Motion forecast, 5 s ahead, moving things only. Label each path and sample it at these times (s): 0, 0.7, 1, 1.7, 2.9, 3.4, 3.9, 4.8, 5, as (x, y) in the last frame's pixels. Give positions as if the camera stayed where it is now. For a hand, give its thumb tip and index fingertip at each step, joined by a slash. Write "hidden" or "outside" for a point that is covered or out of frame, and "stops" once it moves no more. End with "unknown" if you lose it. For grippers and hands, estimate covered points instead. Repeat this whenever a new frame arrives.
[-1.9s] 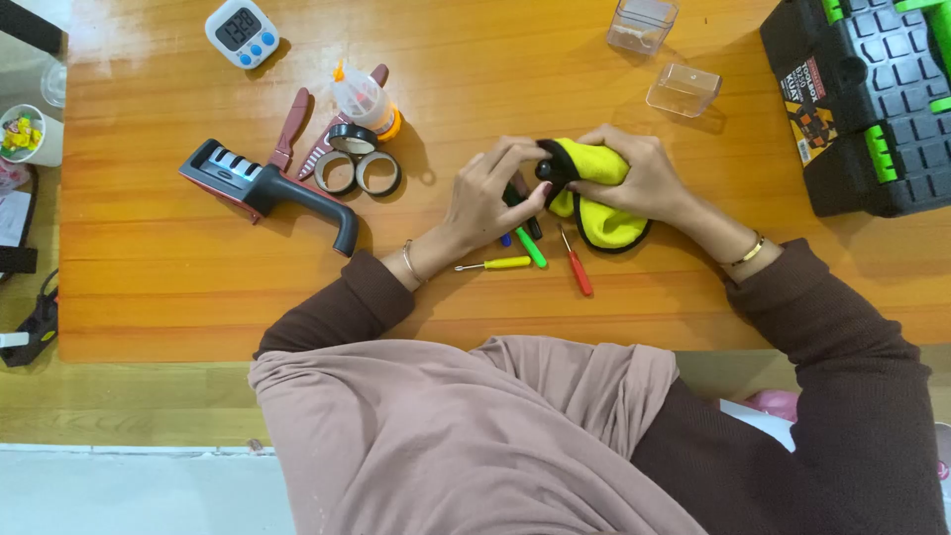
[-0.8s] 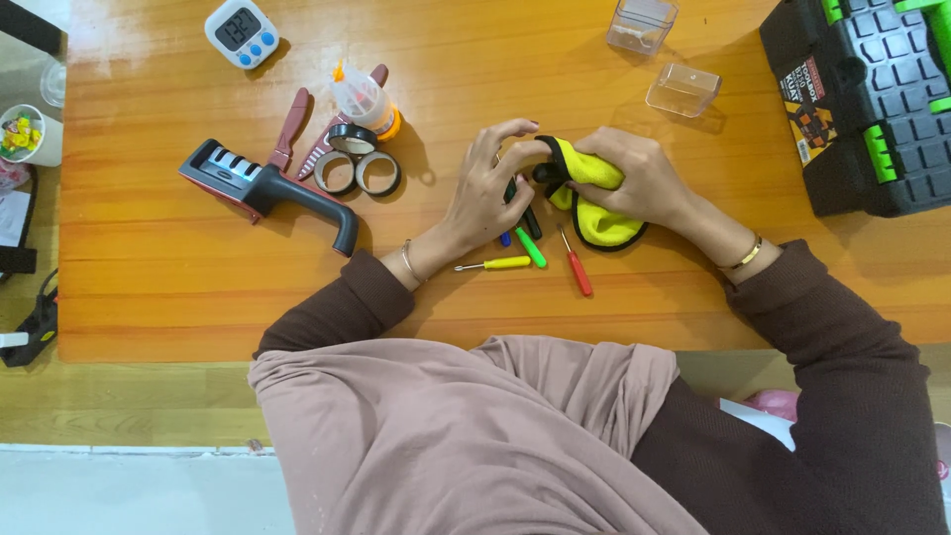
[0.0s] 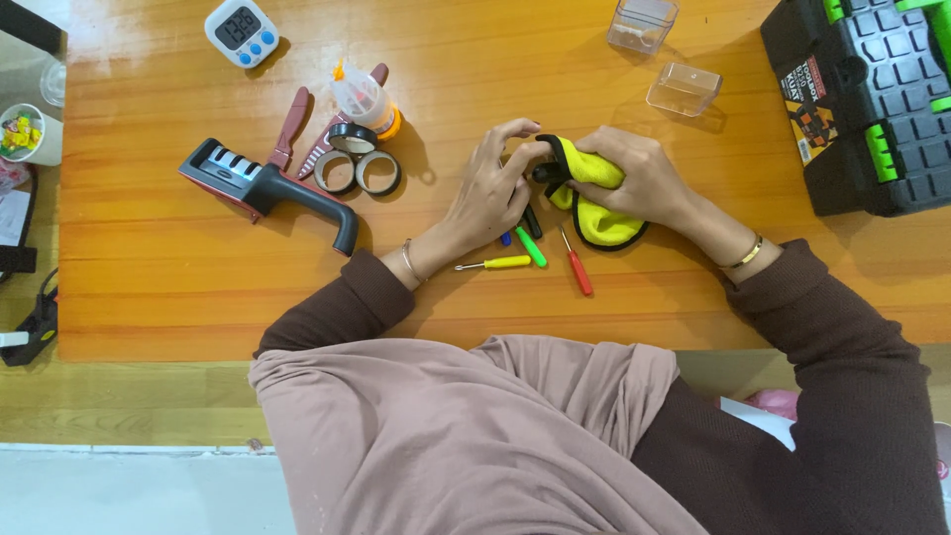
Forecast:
yellow cloth with black trim: (597, 190) (600, 189) (600, 189) (614, 179) (605, 194) stops
black-handled hand tool: (544, 172) (546, 165) (545, 164) (562, 167) (549, 167) (547, 169) (548, 165) stops
left hand: (516, 181)/(544, 147) (538, 180)/(538, 137) (541, 178)/(542, 151) (547, 180)/(534, 162) (546, 178)/(533, 163) (543, 179)/(539, 158) (543, 179)/(544, 158) (536, 177)/(543, 148) (536, 177)/(543, 149)
right hand: (570, 183)/(572, 153) (571, 179)/(579, 144) (570, 184)/(580, 149) (595, 151)/(609, 131) (581, 184)/(581, 144) (582, 183)/(577, 145) (578, 182)/(585, 145) (586, 179)/(585, 142) (589, 177)/(585, 142)

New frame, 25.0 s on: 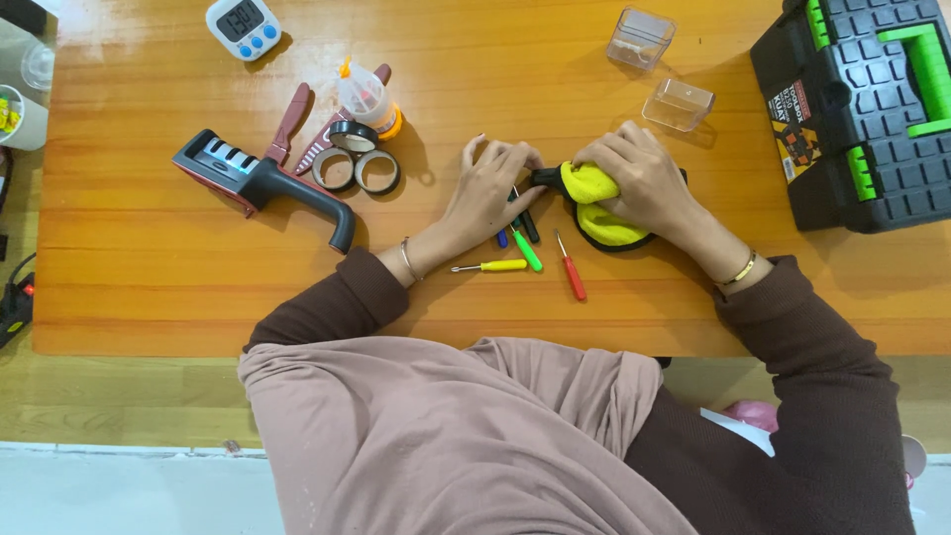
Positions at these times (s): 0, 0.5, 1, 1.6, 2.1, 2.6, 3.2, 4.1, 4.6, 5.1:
yellow cloth with black trim: (605, 205) (604, 204) (604, 205) (604, 206) (604, 206) (606, 203) (607, 204) (608, 205) (627, 193) (627, 193)
black-handled hand tool: (545, 177) (545, 176) (543, 177) (544, 177) (545, 177) (546, 177) (547, 178) (548, 178) (635, 88) (688, 13)
left hand: (541, 191)/(534, 164) (539, 191)/(535, 164) (538, 191)/(536, 164) (539, 190)/(535, 163) (540, 191)/(536, 165) (540, 191)/(536, 164) (540, 192)/(536, 166) (539, 191)/(536, 165) (644, 86)/(627, 34) (617, 12)/outside
right hand: (595, 186)/(582, 163) (596, 193)/(581, 161) (597, 190)/(580, 160) (593, 186)/(580, 163) (596, 189)/(581, 163) (592, 195)/(581, 158) (592, 193)/(583, 159) (590, 192)/(585, 159) (599, 127)/(604, 96) outside/(683, 7)

